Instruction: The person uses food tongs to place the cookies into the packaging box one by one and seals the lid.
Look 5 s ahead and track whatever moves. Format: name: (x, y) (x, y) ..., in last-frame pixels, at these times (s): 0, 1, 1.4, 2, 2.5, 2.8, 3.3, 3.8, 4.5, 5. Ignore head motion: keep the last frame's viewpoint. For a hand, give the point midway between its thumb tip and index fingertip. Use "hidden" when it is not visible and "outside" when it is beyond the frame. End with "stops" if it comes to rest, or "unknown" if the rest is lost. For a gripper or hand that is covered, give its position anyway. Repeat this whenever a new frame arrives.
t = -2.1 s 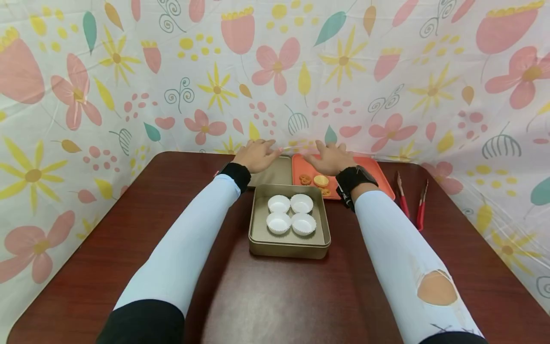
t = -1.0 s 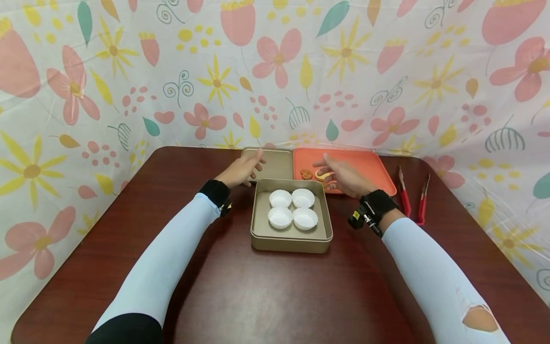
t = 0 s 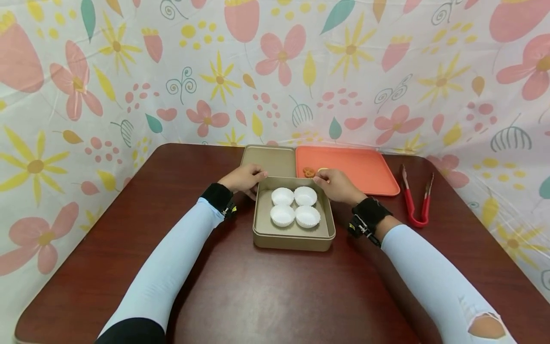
square gold tin box: (294, 214) (294, 223) (295, 228) stops
left hand: (275, 178) (276, 185) (275, 188) (268, 189) (266, 209) stops
right hand: (325, 182) (325, 188) (324, 193) (325, 193) (324, 193) (324, 190) (361, 167) (416, 174) (417, 197) (425, 200)

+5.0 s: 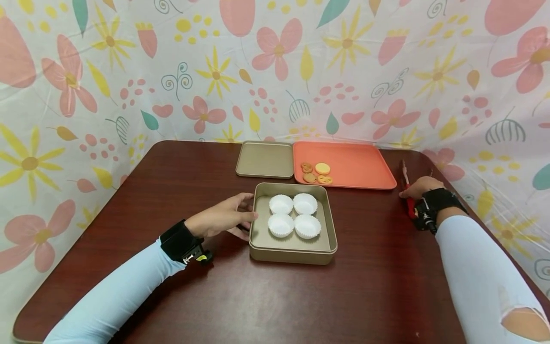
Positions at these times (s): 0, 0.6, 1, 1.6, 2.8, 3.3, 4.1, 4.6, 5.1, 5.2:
red-handled metal tongs: (416, 187) (419, 181) (417, 164) (403, 154) (343, 168) (335, 172) (335, 173) (335, 173) (337, 170) (338, 168)
right hand: (421, 194) (432, 175) (428, 166) (416, 163) (360, 183) (353, 188) (353, 187) (354, 187) (356, 184) (358, 182)

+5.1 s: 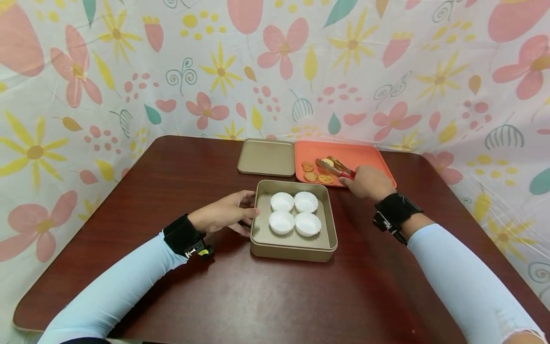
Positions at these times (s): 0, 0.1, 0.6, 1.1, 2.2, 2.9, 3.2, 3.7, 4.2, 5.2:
red-handled metal tongs: (339, 169) (340, 167) (347, 159) (334, 160) (312, 199) (307, 203) (308, 202) (308, 194) (314, 185) (342, 172)
round pale yellow cookie: (327, 162) (328, 160) (333, 151) (318, 150) (287, 186) (285, 194) (282, 203) stops
right hand: (357, 184) (359, 182) (367, 175) (357, 176) (336, 215) (331, 220) (331, 219) (331, 212) (339, 206) (362, 192)

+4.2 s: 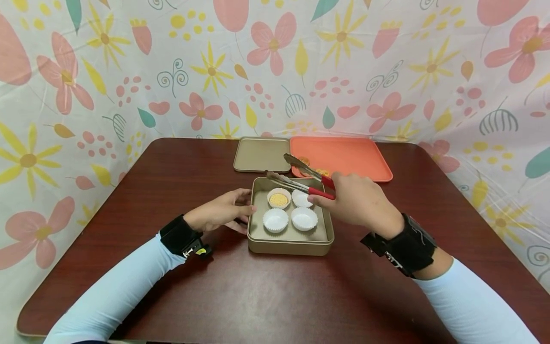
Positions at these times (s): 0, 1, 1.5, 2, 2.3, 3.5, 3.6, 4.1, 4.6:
red-handled metal tongs: (308, 180) (335, 166) (340, 172) (339, 175) (339, 175) (339, 175) (339, 174) (341, 165) (342, 158)
golden pretzel-shaped cookie: (322, 173) (322, 173) (322, 173) (322, 173) (322, 173) (327, 170) (327, 169) (328, 157) (325, 149)
right hand: (333, 199) (356, 185) (360, 189) (359, 190) (359, 190) (359, 189) (359, 189) (361, 180) (365, 176)

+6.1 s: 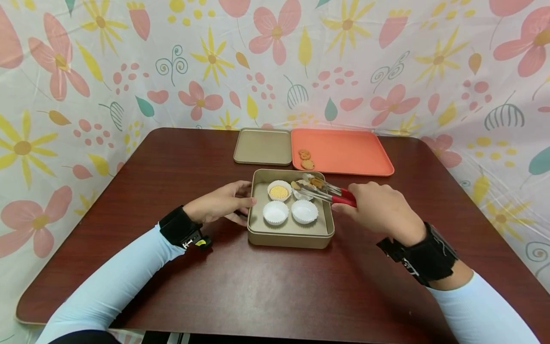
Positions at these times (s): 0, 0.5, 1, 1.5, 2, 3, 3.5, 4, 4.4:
red-handled metal tongs: (327, 191) (326, 192) (326, 190) (325, 185) (326, 170) (320, 146) (319, 150) (316, 156) (317, 156)
right hand: (353, 208) (351, 206) (352, 206) (351, 202) (350, 191) (340, 165) (335, 165) (337, 168) (337, 169)

